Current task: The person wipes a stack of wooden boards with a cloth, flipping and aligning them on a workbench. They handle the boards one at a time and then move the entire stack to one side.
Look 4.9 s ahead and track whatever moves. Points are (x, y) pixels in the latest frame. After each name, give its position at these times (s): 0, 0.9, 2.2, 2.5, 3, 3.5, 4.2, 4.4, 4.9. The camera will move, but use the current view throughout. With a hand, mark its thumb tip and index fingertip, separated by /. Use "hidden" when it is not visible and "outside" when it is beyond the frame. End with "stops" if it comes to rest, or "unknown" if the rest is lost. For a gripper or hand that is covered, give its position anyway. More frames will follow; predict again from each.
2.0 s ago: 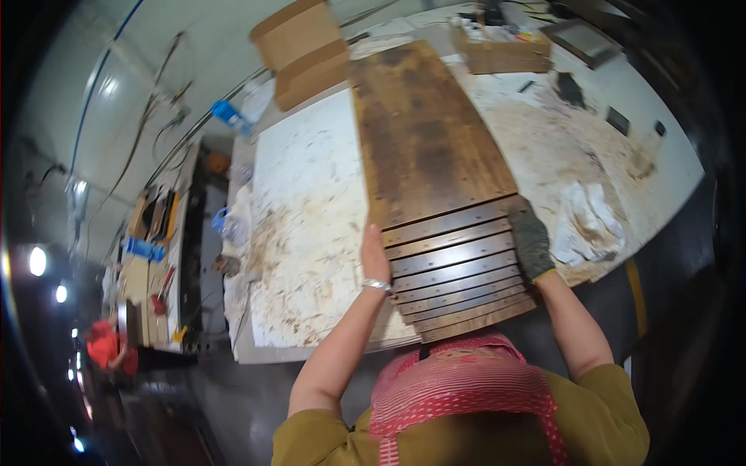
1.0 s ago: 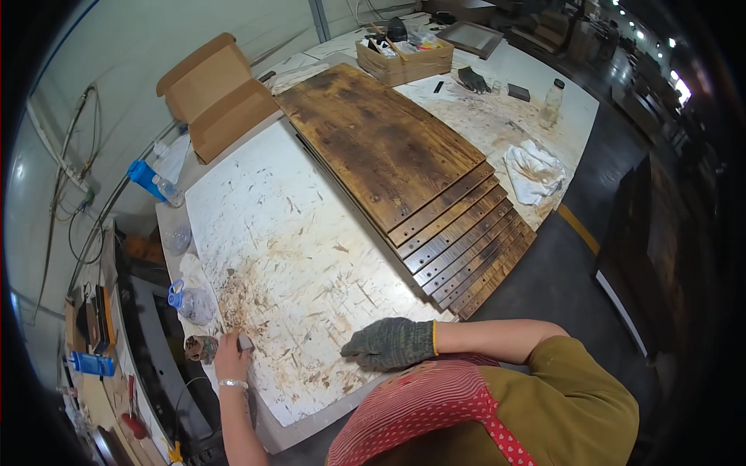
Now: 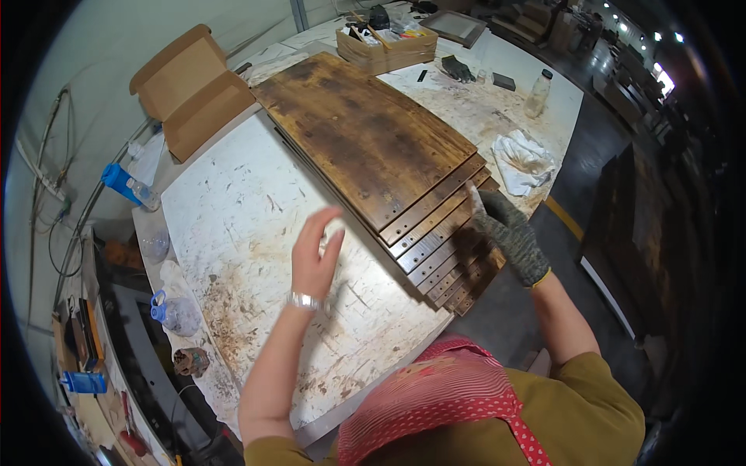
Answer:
small grey sanding block: (474, 198) (453, 195) (456, 220) (503, 181) (488, 186) (513, 186) (501, 235) (534, 212) (507, 230)
right hand: (478, 217)/(473, 199) (469, 211)/(463, 185) (452, 234)/(457, 227) (501, 199)/(507, 177) (487, 203)/(487, 185) (507, 199)/(511, 186) (498, 253)/(491, 231) (528, 230)/(528, 210) (505, 246)/(505, 228)

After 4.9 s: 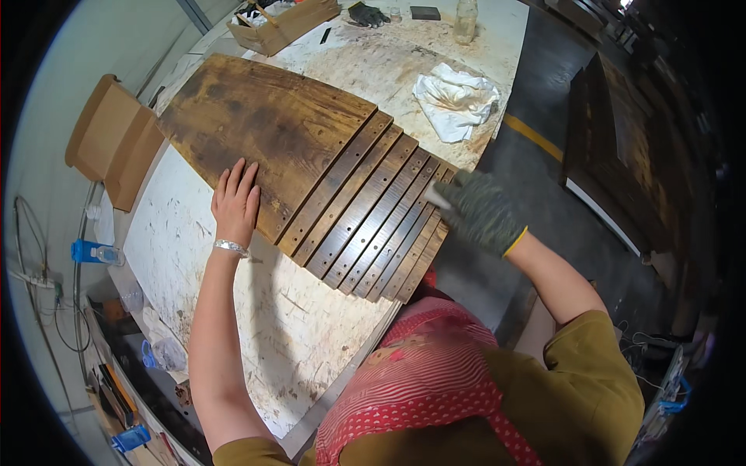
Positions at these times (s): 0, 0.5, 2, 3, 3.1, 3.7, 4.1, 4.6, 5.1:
small grey sanding block: (437, 196) (492, 173) (234, 361) hidden hidden hidden hidden hidden hidden
stained white cloth: (456, 101) (456, 101) (456, 101) (428, 190) (379, 276) (389, 277) (391, 299) (397, 286) (387, 330)
left hand: (255, 188)/(253, 167) (258, 186)/(256, 165) (207, 377)/(206, 365) (269, 177)/(262, 153) (272, 173)/(265, 149) stops
right hand: (447, 210)/(444, 187) (495, 181)/(498, 160) (249, 377)/(229, 357) (440, 203)/(430, 188) (374, 313)/(366, 303) (378, 310)/(379, 286) (391, 321)/(394, 308) (387, 313)/(392, 304) (392, 342)/(398, 341)

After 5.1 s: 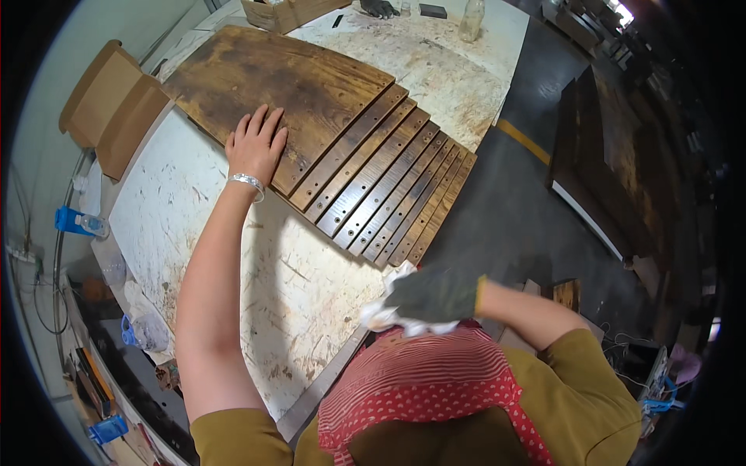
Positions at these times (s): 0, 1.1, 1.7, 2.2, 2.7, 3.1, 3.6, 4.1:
stack of dark wooden boards: (312, 116) (303, 132) (308, 128) (315, 127) (326, 124) (327, 116) (320, 113) (309, 112)
stained white cloth: (394, 303) (451, 64) stops
left hand: (283, 129)/(276, 108) (254, 170)/(262, 179) (320, 244)/(310, 247) (289, 201)/(305, 204) (317, 200)/(323, 198) (266, 278)/(257, 269) (182, 161)/(183, 158) (197, 96)/(205, 102)
right hand: (402, 313)/(407, 313) (331, 74)/(320, 81) (391, 115)/(377, 99) (365, 86)/(350, 98) (390, 90)/(370, 98) (431, 75)/(417, 81) (496, 141)/(471, 139) (486, 142)/(461, 148)

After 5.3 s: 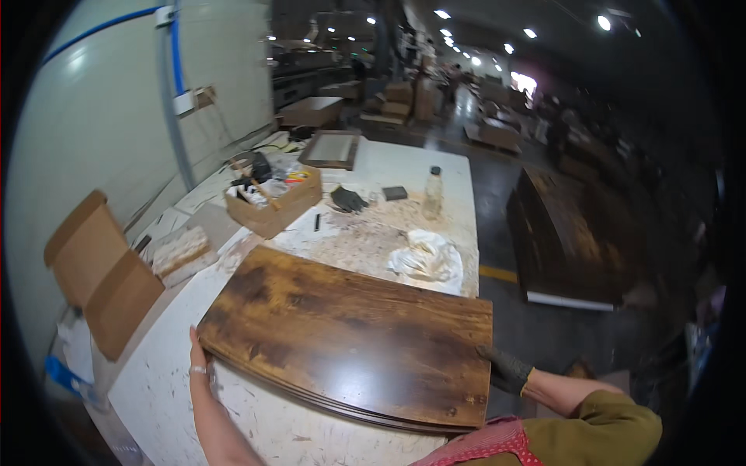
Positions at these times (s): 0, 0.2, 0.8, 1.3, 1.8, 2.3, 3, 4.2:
stack of dark wooden boards: (344, 344) (356, 349) (351, 357) (354, 348) (357, 351) (362, 349) (387, 370) (384, 373)
left hand: (189, 326)/(211, 326) (175, 355)/(194, 356) outside outside outside outside outside outside
right hand: (480, 346)/(465, 347) (476, 341)/(463, 341) (431, 274)/(420, 281) (394, 238)/(384, 253) (387, 252)/(379, 256) (387, 264)/(375, 267) (415, 273)/(403, 268) (441, 252)/(432, 248)

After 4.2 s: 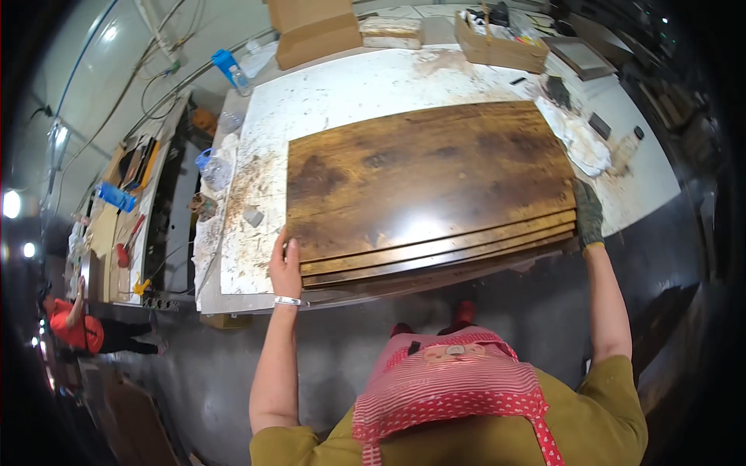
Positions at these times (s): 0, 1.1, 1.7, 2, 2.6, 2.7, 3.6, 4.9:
left hand: (293, 243)/(283, 227) (306, 279)/(292, 256) (294, 283)/(280, 267) (293, 272)/(278, 261) (311, 277)/(296, 262) (313, 274)/(298, 262) (311, 277)/(298, 261) (310, 279)/(294, 271)
right hand: (578, 188)/(577, 182) (569, 230)/(574, 212) (558, 232)/(569, 212) (554, 228)/(566, 213) (556, 230)/(566, 210) (558, 228)/(568, 211) (557, 232)/(562, 220) (559, 237)/(563, 227)

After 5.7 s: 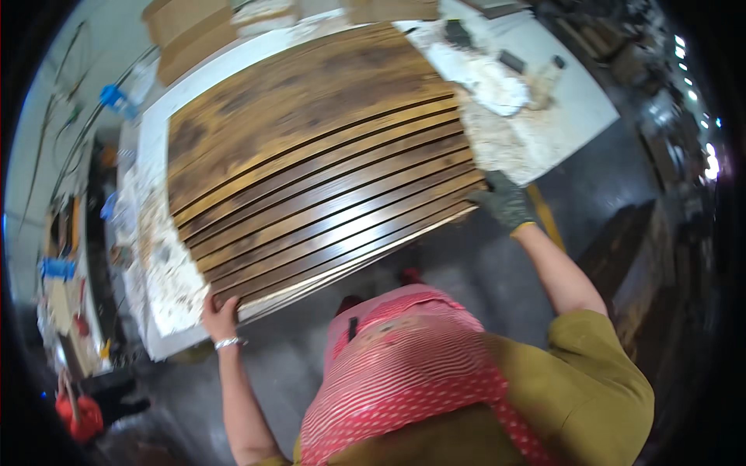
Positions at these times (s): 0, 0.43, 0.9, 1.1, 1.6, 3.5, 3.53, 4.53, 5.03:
stack of dark wooden boards: (317, 161) (319, 156) (314, 150) (313, 152) (317, 144) (290, 134) stops
small grey sanding block: (162, 255) (162, 255) (162, 255) (162, 255) (162, 255) (165, 237) (163, 235) (120, 236) (125, 235)
left hand: (234, 297)/(216, 288) (235, 291)/(214, 286) (197, 265)/(196, 254) (181, 236)/(184, 228) (178, 240)/(183, 242) (122, 250)/(121, 251) (125, 248)/(123, 249) (104, 253)/(108, 252) (107, 264)/(109, 263)
right hand: (474, 197)/(483, 176) (467, 194)/(477, 175) (487, 180)/(491, 165) (498, 146)/(495, 139) (456, 133)/(459, 122) (165, 243)/(164, 230) (162, 241)/(161, 228) (122, 231)/(115, 232) (118, 228)/(122, 235)

